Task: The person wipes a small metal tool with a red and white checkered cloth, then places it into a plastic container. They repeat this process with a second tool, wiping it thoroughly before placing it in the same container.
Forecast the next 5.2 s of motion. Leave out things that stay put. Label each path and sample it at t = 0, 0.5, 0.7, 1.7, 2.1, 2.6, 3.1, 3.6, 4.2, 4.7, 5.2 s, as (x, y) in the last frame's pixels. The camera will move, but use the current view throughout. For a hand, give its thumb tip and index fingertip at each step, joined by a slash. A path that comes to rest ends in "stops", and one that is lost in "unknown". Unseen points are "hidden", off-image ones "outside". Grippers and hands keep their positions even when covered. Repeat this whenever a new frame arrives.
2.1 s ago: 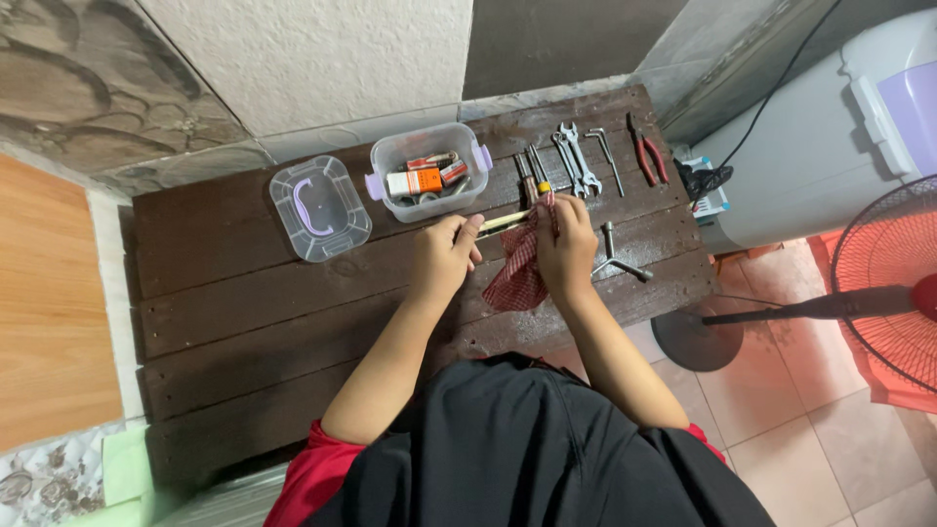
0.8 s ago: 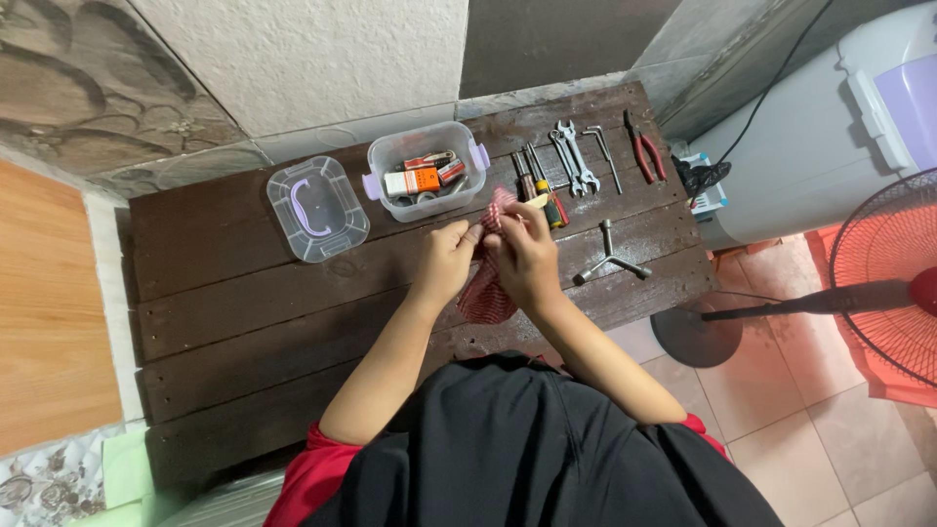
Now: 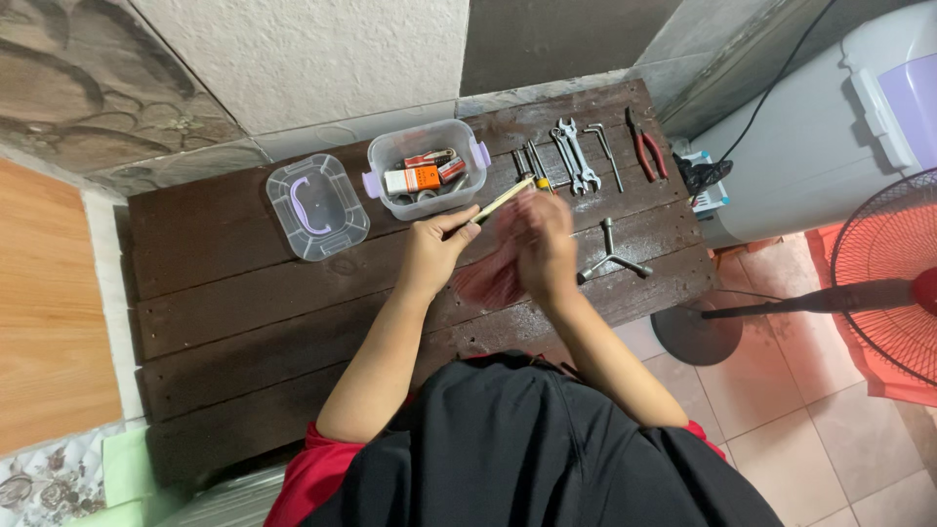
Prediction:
red and white checkered cloth: (498, 268) (513, 264) (515, 255) (497, 285) (494, 280) (515, 275) (503, 266) (489, 296) (506, 298) (489, 283) (493, 276)
slim cream and metal tool: (498, 202) (499, 223) (498, 226) (482, 228) (489, 227) (487, 231) (503, 225) (520, 208) (463, 219) (494, 217) (488, 221)
left hand: (477, 228)/(475, 208) (482, 238)/(488, 221) (465, 222)/(475, 214) (483, 239)/(480, 232) (481, 237)/(474, 232) (459, 234)/(463, 215) (487, 241)/(489, 222) (484, 239)/(486, 229) (448, 210)/(444, 202) (474, 220)/(477, 215) (472, 227)/(474, 221)
right hand: (524, 224)/(522, 202) (534, 218)/(530, 193) (542, 217)/(537, 201) (509, 229)/(512, 200) (518, 230)/(510, 209) (532, 224)/(529, 210) (530, 214)/(532, 202) (500, 242)/(509, 231) (508, 247)/(502, 234) (509, 233)/(515, 218) (512, 224)/(515, 211)

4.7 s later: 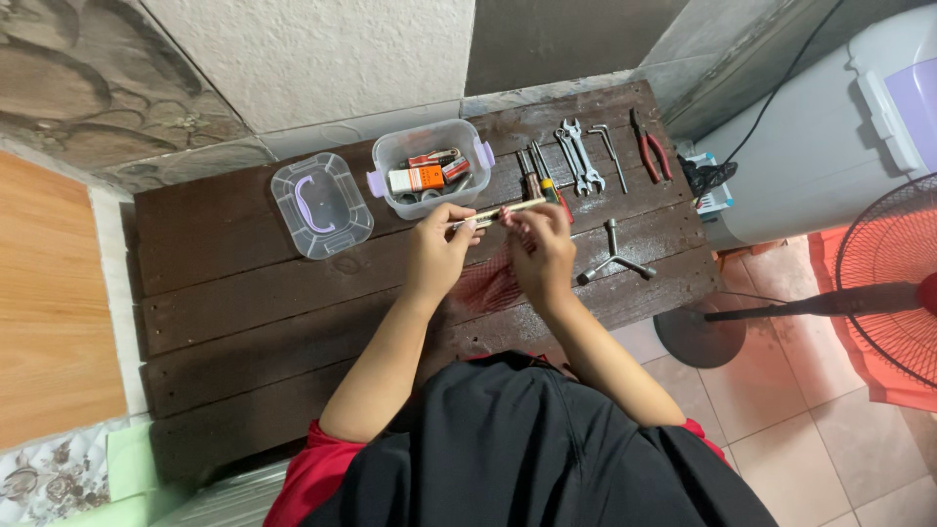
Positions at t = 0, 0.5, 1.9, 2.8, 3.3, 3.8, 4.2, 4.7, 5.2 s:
slim cream and metal tool: (495, 214) (488, 218) (486, 222) (497, 227) (491, 218) (473, 206) (450, 207) (499, 214) (500, 236)
left hand: (475, 217)/(477, 212) (473, 225)/(474, 219) (466, 223)/(469, 221) (490, 229)/(492, 219) (466, 217)/(478, 215) (438, 198)/(453, 210) (445, 201)/(458, 196) (483, 235)/(491, 235) (489, 246)/(494, 244)
right hand: (510, 230)/(516, 215) (513, 221)/(516, 208) (497, 232)/(509, 221) (513, 221)/(524, 211) (514, 215)/(523, 188) (509, 229)/(509, 197) (493, 248)/(502, 215) (494, 241)/(500, 227) (526, 217)/(533, 205)

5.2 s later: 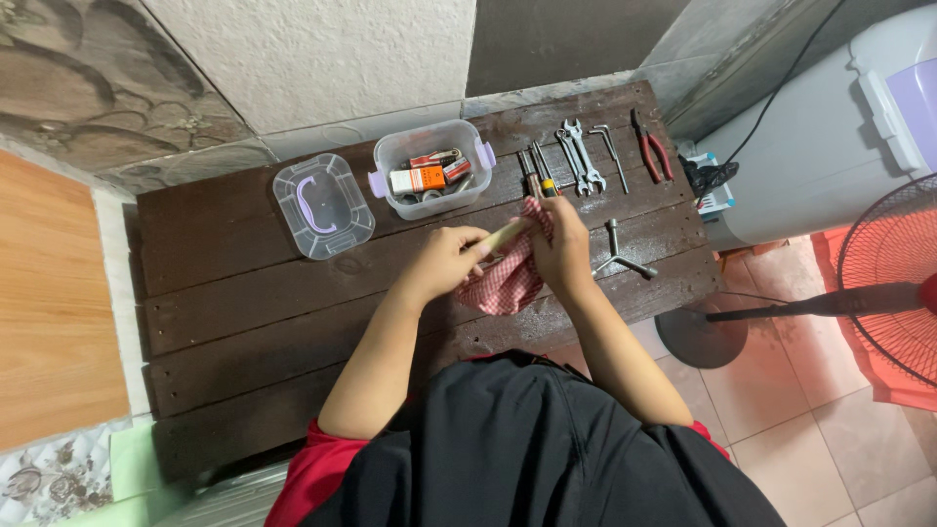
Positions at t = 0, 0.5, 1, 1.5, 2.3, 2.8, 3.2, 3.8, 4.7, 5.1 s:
red and white checkered cloth: (507, 274) (486, 289) (503, 265) (489, 203) (473, 188) (468, 177) (504, 173) (563, 220) (584, 218) (564, 207)
slim cream and metal tool: (501, 237) (487, 234) (459, 187) (441, 148) (438, 134) (436, 128) (422, 159) stops
screwdriver with brown and grey handle: (530, 179) (530, 179) (530, 179) (530, 179) (530, 179) (530, 179) (530, 179) (530, 179) (522, 195) (522, 196)
left hand: (490, 246)/(495, 245) (477, 237)/(477, 240) (440, 208)/(442, 182) (420, 162)/(432, 149) (420, 148)/(419, 143) (414, 140)/(414, 138) (494, 179)/(488, 165) (556, 224)/(564, 190) (539, 195)/(524, 188) (539, 196)/(525, 199)
right hand: (527, 218)/(534, 206) (500, 232)/(507, 214) (504, 199)/(506, 161) (469, 156)/(481, 151) (457, 148)/(453, 140) (457, 130)/(446, 117) (509, 140)/(515, 127) (562, 216)/(579, 193) (585, 219)/(583, 203) (558, 208)/(567, 191)

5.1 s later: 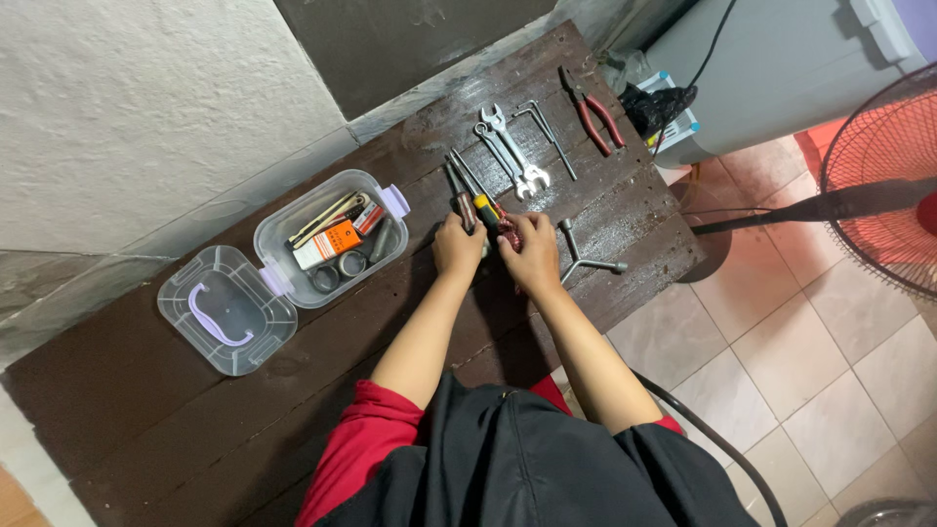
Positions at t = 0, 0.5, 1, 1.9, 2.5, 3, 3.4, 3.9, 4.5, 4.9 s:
red and white checkered cloth: (509, 237) (518, 249) (527, 289) (527, 304) (458, 337) (447, 341) (439, 366) (474, 358) (437, 364) (451, 334)
screwdriver with brown and grey handle: (466, 209) (461, 223) (459, 309) (433, 320) (436, 325) (426, 350) (428, 343) (440, 360) (410, 334) (420, 337)
left hand: (480, 222)/(466, 226) (457, 237)/(448, 228) (448, 303)/(441, 294) (404, 321)/(410, 313) (401, 327)/(421, 314) (422, 346)/(424, 320) (400, 340)/(411, 316) (426, 358)/(429, 332) (403, 336)/(411, 318) (409, 326)/(426, 319)
right hand: (502, 240)/(509, 217) (515, 250)/(525, 221) (523, 292)/(519, 261) (527, 303)/(552, 277) (450, 348)/(449, 341) (443, 361)/(425, 362) (443, 404)/(411, 402) (459, 373)/(462, 365) (429, 388)/(416, 389) (451, 357)/(436, 343)

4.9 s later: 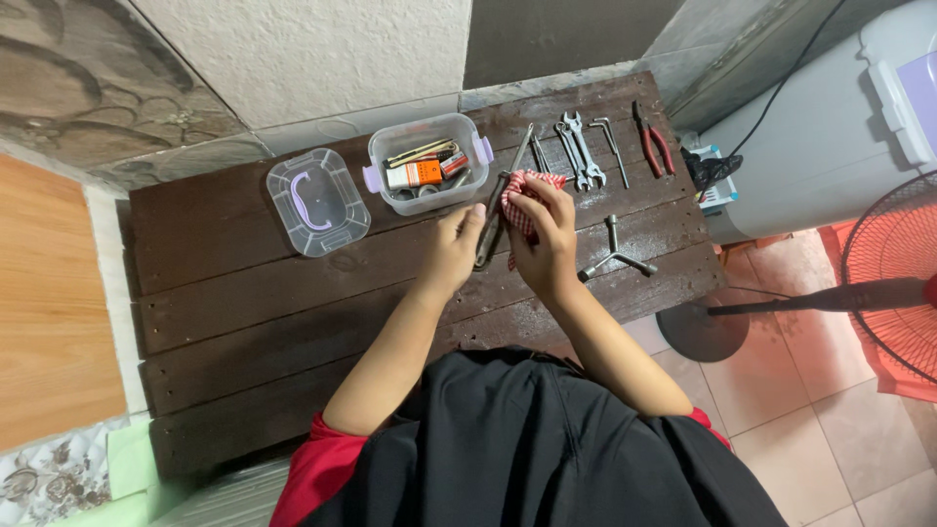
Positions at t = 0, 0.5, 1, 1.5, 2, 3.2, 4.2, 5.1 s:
red and white checkered cloth: (524, 198) (522, 209) (491, 241) (506, 210) (518, 202) (559, 188) (536, 195) (514, 216)
screwdriver with brown and grey handle: (496, 202) (487, 199) (467, 195) (483, 203) (489, 211) (499, 213) (498, 224) (490, 215)
left hand: (481, 208)/(491, 217) (478, 211)/(480, 190) (450, 198)/(457, 180) (468, 209)/(482, 196) (483, 215)/(481, 198) (484, 234)/(486, 206) (489, 235)/(496, 210) (491, 227)/(487, 199)
right hand: (516, 225)/(514, 197) (496, 242)/(487, 232) (479, 281)/(463, 269) (498, 240)/(491, 224) (508, 228)/(510, 207) (544, 209)/(551, 189) (537, 201)/(544, 179) (504, 229)/(516, 199)

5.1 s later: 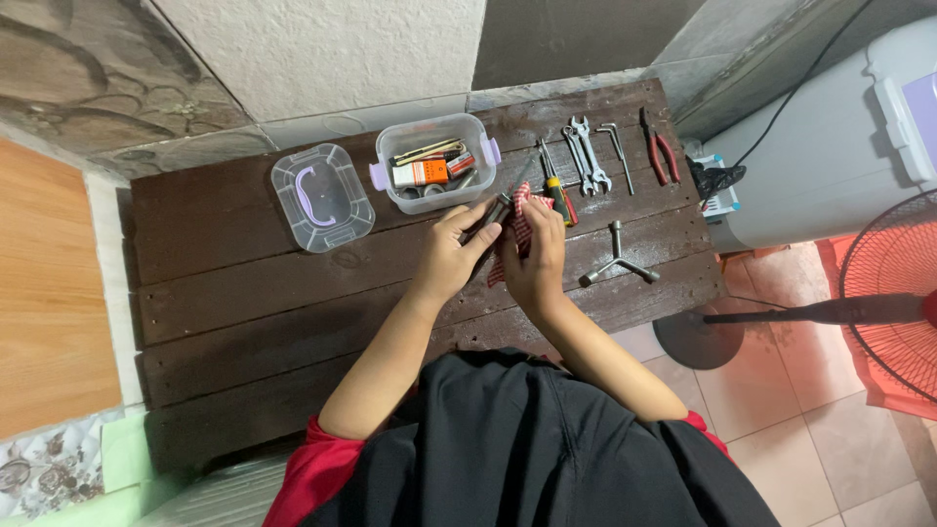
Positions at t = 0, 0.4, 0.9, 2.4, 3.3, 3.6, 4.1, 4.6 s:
red and white checkered cloth: (520, 218) (523, 200) (517, 206) (552, 206) (566, 204) (567, 204) (564, 207) (510, 217)
screwdriver with brown and grey handle: (496, 217) (492, 217) (487, 218) (487, 203) (508, 214) (507, 214) (498, 223) (516, 192)
left hand: (497, 229)/(494, 201) (486, 217)/(488, 200) (489, 216)/(495, 201) (475, 212)/(471, 201) (488, 233)/(488, 215) (490, 228)/(483, 200) (486, 257)/(483, 212) (484, 232)/(477, 213)
right hand: (510, 231)/(523, 202) (514, 232)/(512, 200) (512, 237)/(509, 203) (526, 224)/(518, 196) (529, 221)/(540, 184) (530, 222)/(539, 187) (523, 232)/(528, 195) (505, 249)/(509, 203)

